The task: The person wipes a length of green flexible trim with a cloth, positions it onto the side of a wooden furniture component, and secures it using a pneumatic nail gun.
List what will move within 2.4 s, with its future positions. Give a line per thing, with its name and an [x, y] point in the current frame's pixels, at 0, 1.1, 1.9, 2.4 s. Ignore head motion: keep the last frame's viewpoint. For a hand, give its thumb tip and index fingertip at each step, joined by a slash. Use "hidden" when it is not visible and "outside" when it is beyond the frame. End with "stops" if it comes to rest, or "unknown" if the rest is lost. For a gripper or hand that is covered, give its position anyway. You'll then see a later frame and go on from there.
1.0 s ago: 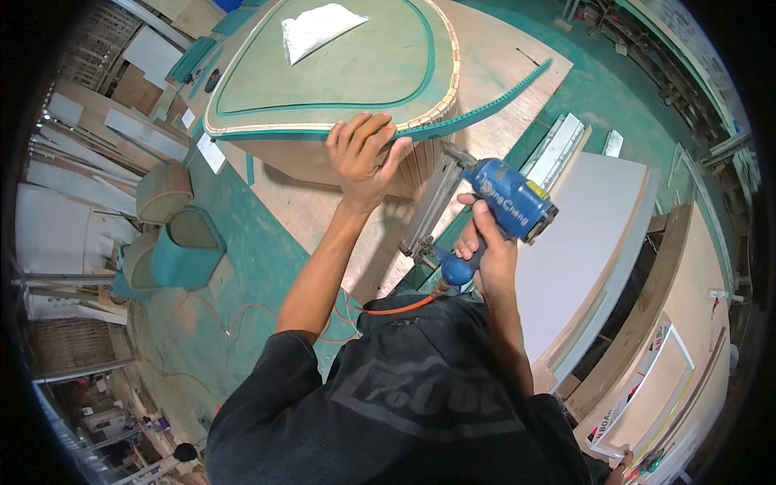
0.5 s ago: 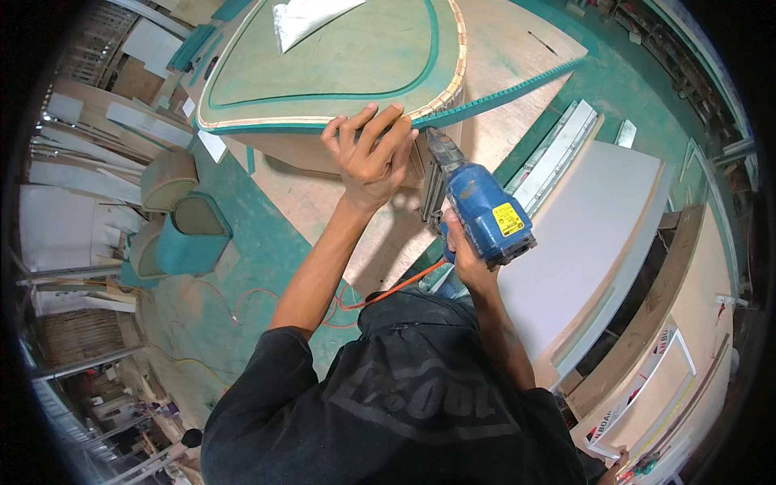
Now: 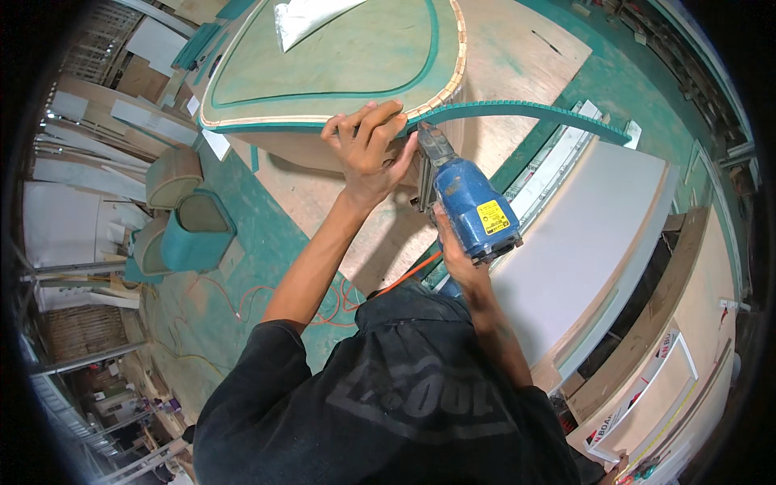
blue pneumatic nail gun: [468, 201] [468, 205] [467, 198] [500, 210]
left hand: [406, 135]/[404, 118] [411, 137]/[406, 119] [412, 135]/[399, 112] [424, 129]/[411, 106]
right hand: [434, 211]/[439, 214] [436, 210]/[437, 216] [437, 209]/[440, 209] [480, 217]/[469, 208]

